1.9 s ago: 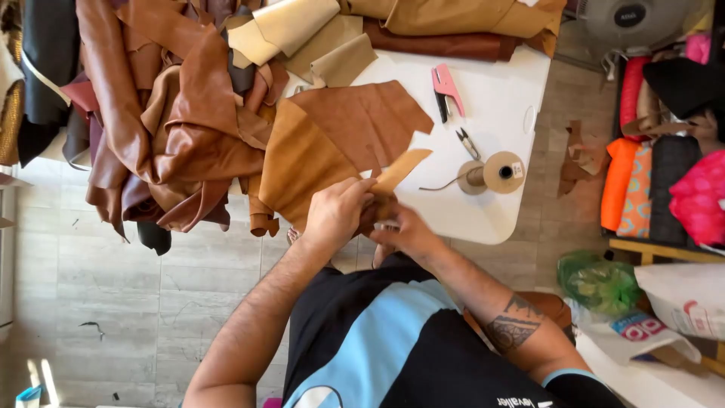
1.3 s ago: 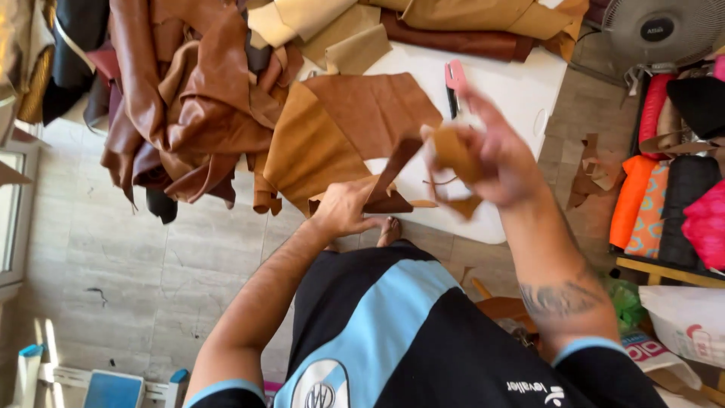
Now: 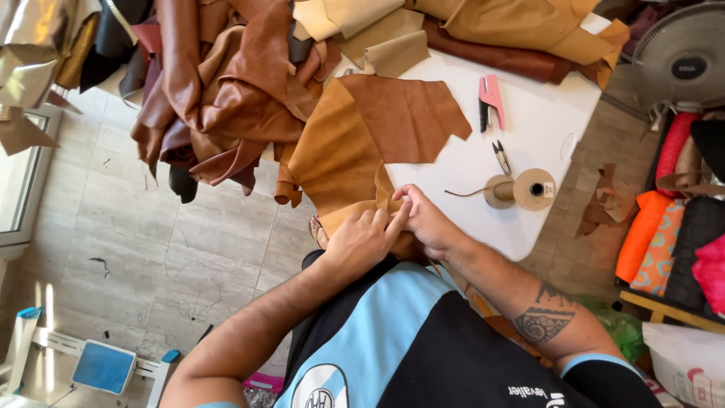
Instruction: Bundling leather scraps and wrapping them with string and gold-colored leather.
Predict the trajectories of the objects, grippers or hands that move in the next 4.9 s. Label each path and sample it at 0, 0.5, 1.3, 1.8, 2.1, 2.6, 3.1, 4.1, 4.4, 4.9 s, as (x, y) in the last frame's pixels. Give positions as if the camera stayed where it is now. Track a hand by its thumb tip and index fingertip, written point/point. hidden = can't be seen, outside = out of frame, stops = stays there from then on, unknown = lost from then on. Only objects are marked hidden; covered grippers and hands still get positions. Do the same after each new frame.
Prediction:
brown leather piece with tan underside: (357, 153) (349, 166) (341, 176) (346, 182) (357, 177) (384, 175) (398, 179) (403, 163) (387, 159) (391, 167)
left hand: (388, 226)/(407, 204) (374, 246)/(364, 249) (360, 252)/(378, 256) (368, 253)/(360, 262) (378, 254)/(372, 268) (384, 240)/(380, 259) (409, 241)/(386, 244) (379, 225)/(384, 156) (372, 178)/(388, 161) (372, 185)/(382, 163)
right hand: (390, 222)/(396, 197) (383, 239)/(383, 218) (359, 279)/(372, 261) (360, 278)/(369, 266) (376, 282)/(378, 253) (378, 270)/(390, 257) (395, 272)/(406, 261) (401, 177)/(404, 163) (400, 172)/(397, 158) (395, 176)/(394, 167)

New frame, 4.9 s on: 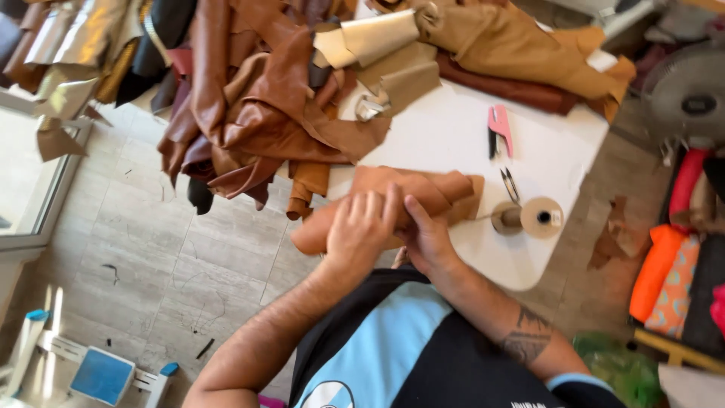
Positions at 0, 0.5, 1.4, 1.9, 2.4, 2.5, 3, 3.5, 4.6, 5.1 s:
brown leather piece with tan underside: (402, 190) (405, 212) (413, 198) (389, 282) (342, 356) (356, 347) (319, 394) outside outside outside
left hand: (383, 206)/(393, 185) (368, 226)/(352, 202) (402, 160)/(382, 165) (376, 235)/(415, 238) (333, 317)/(364, 354) (346, 347)/(350, 362) (331, 394)/(332, 369) outside outside outside
right hand: (406, 199)/(405, 190) (442, 171)/(417, 175) (437, 188)/(420, 175) (385, 252)/(378, 255) (339, 349)/(350, 328) (344, 364)/(356, 365) outside/(332, 390) outside outside (302, 403)/(326, 400)

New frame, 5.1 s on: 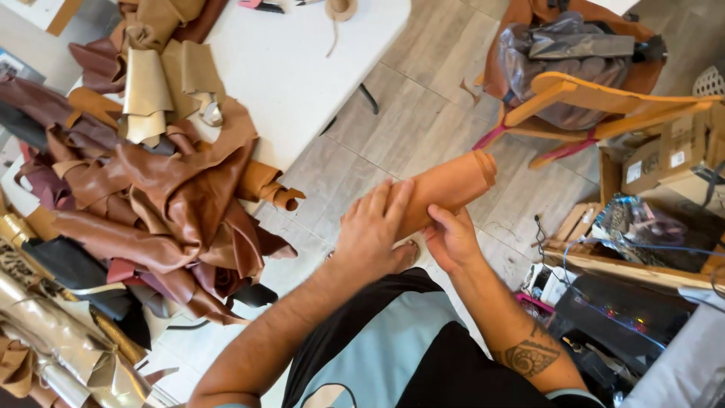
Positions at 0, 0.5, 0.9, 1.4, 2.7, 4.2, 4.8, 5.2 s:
brown leather piece with tan underside: (436, 190) (372, 208) (311, 221) (312, 224) (327, 83) (273, 81) stops
cardboard spool of brown string: (341, 7) (341, 7) (341, 7) (341, 7) (341, 7) outside outside outside
length of brown string: hidden hidden hidden hidden hidden outside outside (311, 22)
left hand: (411, 251)/(410, 181) (339, 281)/(334, 211) (279, 280)/(270, 201) (261, 232)/(299, 211) (312, 69)/(308, 60) outside (323, 25)/(323, 32) (294, 47)/(282, 57)
right hand: (430, 204)/(436, 184) (380, 220)/(374, 194) (312, 211)/(310, 203) (311, 202)/(310, 191) (337, 71)/(338, 60) outside outside outside

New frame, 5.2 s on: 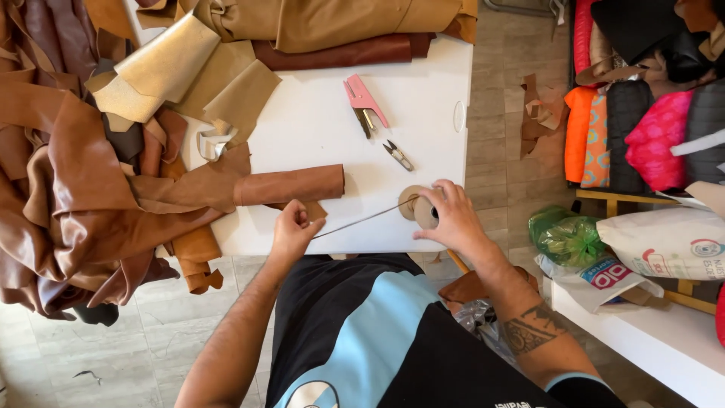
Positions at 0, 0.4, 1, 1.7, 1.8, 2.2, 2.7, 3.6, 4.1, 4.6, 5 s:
brown leather piece with tan underside: (290, 186) (290, 186) (290, 186) (290, 186) (290, 186) (290, 186) (290, 186) (290, 186) (290, 186) (299, 193) (296, 206)
cardboard spool of brown string: (424, 207) (406, 197) stops
small thread snips: (398, 155) (393, 151) (407, 207) (365, 235) (365, 239) (341, 236) (331, 237) (338, 218) stops
length of brown string: (357, 221) (364, 217) (355, 213) (331, 234) (337, 232) (329, 230) (327, 232) (306, 253) (302, 228) (292, 228) (300, 204)
left hand: (323, 223)/(306, 220) (339, 238)/(322, 218) (319, 232)/(314, 232) (329, 240)/(321, 237) (337, 237)/(334, 237) (329, 231)/(322, 241) (334, 240)/(326, 249) (295, 226)/(288, 199) (258, 218)/(260, 200) (286, 214)/(295, 174) (290, 206)/(296, 201)
right hand: (412, 239)/(421, 194) (398, 165)/(405, 155) (406, 220)/(396, 211) (364, 233)/(358, 240) (369, 228)/(357, 240) (340, 225)/(335, 240) (329, 226)/(328, 243) (307, 238)/(304, 226) (336, 226)/(338, 219) (342, 236)/(351, 221) (298, 202)/(294, 194)

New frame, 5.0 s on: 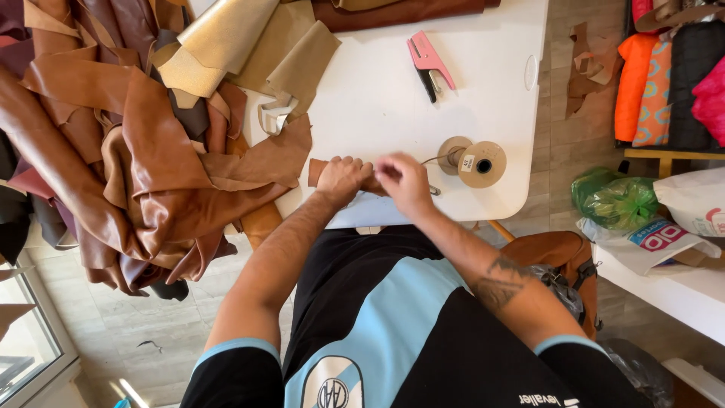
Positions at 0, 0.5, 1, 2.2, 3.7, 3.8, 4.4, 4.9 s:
brown leather piece with tan underside: (362, 178) (361, 197) (360, 169) (362, 155) (358, 153) (356, 153) (344, 155) (355, 164)
length of brown string: (379, 176) (371, 167) (366, 197) (353, 162) (351, 163) (349, 166) (354, 165) (347, 166)
left hand: (356, 179)/(363, 174) (346, 208)/(354, 176) (354, 190)/(355, 160) (348, 166)/(348, 163) (353, 164)/(349, 164) (350, 163)/(347, 163) (330, 150)/(328, 153) (345, 172)/(338, 172)
right hand: (376, 174)/(374, 166) (378, 160)/(378, 153) (387, 208)/(377, 200) (366, 168)/(363, 156) (356, 168)/(356, 155) (358, 169)/(348, 167) (378, 163)/(374, 167) (345, 159)/(348, 153)

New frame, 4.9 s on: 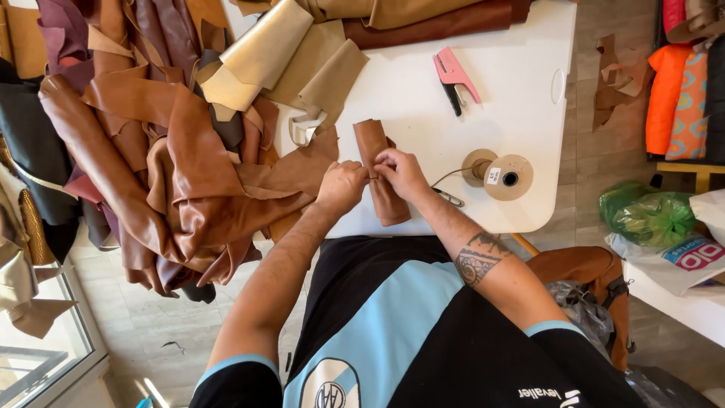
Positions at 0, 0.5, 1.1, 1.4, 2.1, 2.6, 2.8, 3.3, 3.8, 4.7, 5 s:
brown leather piece with tan underside: (381, 172) (378, 175) (381, 177) (382, 178) (381, 179) (381, 179) (396, 167) (438, 45) (409, 97) stops
length of brown string: (373, 175) (377, 172) (381, 174) (382, 177) (381, 180) (382, 186) (394, 178) (401, 135) (408, 86) (407, 96) (407, 96)
gold metallic leather piece: (292, 66) (292, 66) (292, 66) (292, 66) (292, 66) (292, 66) (292, 66) (292, 66) (292, 66) (274, 121) (323, 187)
left hand: (370, 180)/(363, 180) (374, 180)/(372, 166) (381, 180)/(379, 178) (381, 180)/(380, 180) (379, 180)/(379, 179) (372, 194)/(357, 174) (392, 200)/(390, 171) (354, 233)/(354, 222) (341, 241)/(339, 230) (279, 172)/(279, 162) (341, 223)/(339, 215)
right hand: (372, 167)/(374, 162) (375, 166)/(378, 182) (379, 171)/(379, 172) (384, 176)/(381, 175) (383, 181)/(382, 179) (396, 181)/(405, 174) (380, 181)/(393, 168) (446, 78)/(462, 63) (402, 135)/(388, 98) (389, 211)/(390, 173) (368, 215)/(348, 211)

